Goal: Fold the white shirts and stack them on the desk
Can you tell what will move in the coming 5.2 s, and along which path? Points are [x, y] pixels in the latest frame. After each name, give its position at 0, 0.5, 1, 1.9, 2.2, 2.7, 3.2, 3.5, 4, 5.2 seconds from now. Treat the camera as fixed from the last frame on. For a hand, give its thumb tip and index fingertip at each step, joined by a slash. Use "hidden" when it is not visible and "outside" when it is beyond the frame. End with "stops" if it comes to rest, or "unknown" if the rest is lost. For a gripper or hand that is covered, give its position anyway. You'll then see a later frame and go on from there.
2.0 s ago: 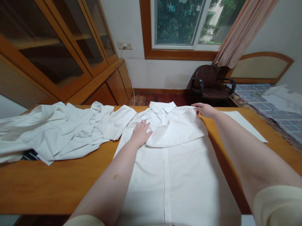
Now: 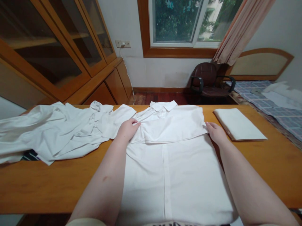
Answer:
left hand: [140, 123]/[138, 125] [137, 127]/[135, 130] [118, 137]/[118, 139] [118, 147]/[112, 148] [132, 136]/[129, 133] [132, 135]/[132, 134] [129, 136]/[127, 138] [129, 136]/[128, 137] [128, 137]/[127, 139] [130, 137]/[127, 142]
right hand: [206, 123]/[204, 126] [204, 125]/[204, 125] [206, 125]/[204, 128] [202, 129]/[203, 133] [205, 129]/[204, 132] [204, 131]/[204, 131] [206, 133]/[204, 130] [203, 127]/[203, 130] [203, 127]/[207, 133] [204, 124]/[205, 130]

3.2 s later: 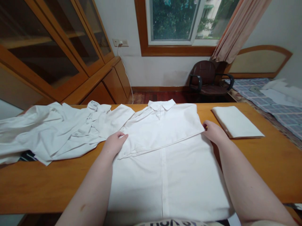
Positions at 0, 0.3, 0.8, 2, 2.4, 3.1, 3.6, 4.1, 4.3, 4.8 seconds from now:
left hand: [127, 135]/[125, 137] [128, 135]/[126, 136] [127, 136]/[125, 139] [129, 136]/[125, 142] [129, 137]/[125, 141] [128, 137]/[125, 140] [118, 134]/[118, 140] [122, 142]/[118, 141] [120, 143]/[118, 141] [163, 142]/[163, 132]
right hand: [204, 131]/[203, 128] [201, 125]/[202, 129] [202, 125]/[206, 131] [202, 122]/[203, 128] [201, 124]/[203, 127] [196, 126]/[198, 117] [197, 126]/[200, 118] [198, 126]/[200, 119] [203, 125]/[203, 122] [189, 129]/[188, 120]

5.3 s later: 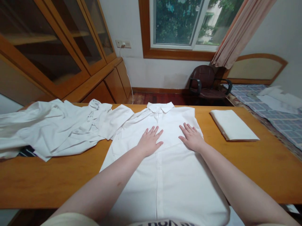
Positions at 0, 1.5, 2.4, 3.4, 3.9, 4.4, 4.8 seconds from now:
white collared shirt: [161, 159] [153, 161] [153, 161] [152, 161] [152, 161] stops
left hand: [162, 143]/[162, 131] [171, 133]/[168, 123] [175, 140]/[173, 128] [175, 139]/[173, 127] [169, 120]/[168, 114] [168, 119]/[163, 110] [169, 118]/[163, 109]
right hand: [179, 136]/[180, 126] [189, 116]/[189, 119] [191, 119]/[192, 121] [183, 121]/[189, 114] [183, 121]/[189, 114] unknown

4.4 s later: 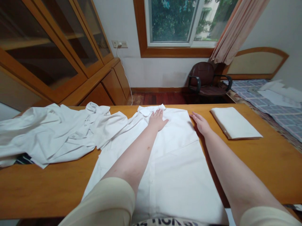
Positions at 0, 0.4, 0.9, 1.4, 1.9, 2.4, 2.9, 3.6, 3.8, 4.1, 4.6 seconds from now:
white collared shirt: [153, 161] [155, 161] [157, 159] [159, 159] [161, 160] [161, 158] stops
left hand: [168, 119]/[162, 110] [168, 118]/[162, 109] [166, 116]/[166, 110] [165, 139]/[164, 128] [162, 138]/[160, 127] [162, 134]/[158, 123] [147, 126]/[147, 118] [113, 117]/[113, 115] [137, 122]/[138, 121] [151, 132]/[154, 133] [118, 120]/[117, 125]

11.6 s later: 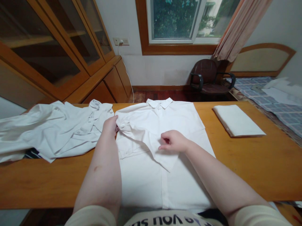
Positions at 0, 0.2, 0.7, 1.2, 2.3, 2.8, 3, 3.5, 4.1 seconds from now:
left hand: [118, 116]/[119, 117] [118, 116]/[117, 113] [131, 118]/[130, 111] [135, 120]/[132, 113] [135, 123]/[133, 114] [128, 119]/[127, 122] [132, 124]/[129, 123] [125, 127]/[131, 120] [121, 127]/[126, 126]
right hand: [158, 149]/[165, 146] [152, 160]/[158, 150] [155, 150]/[155, 148] [166, 132]/[168, 132] [181, 135]/[185, 138] [180, 137]/[189, 140] [183, 135]/[189, 140] [187, 128]/[190, 131] [193, 127]/[196, 130]

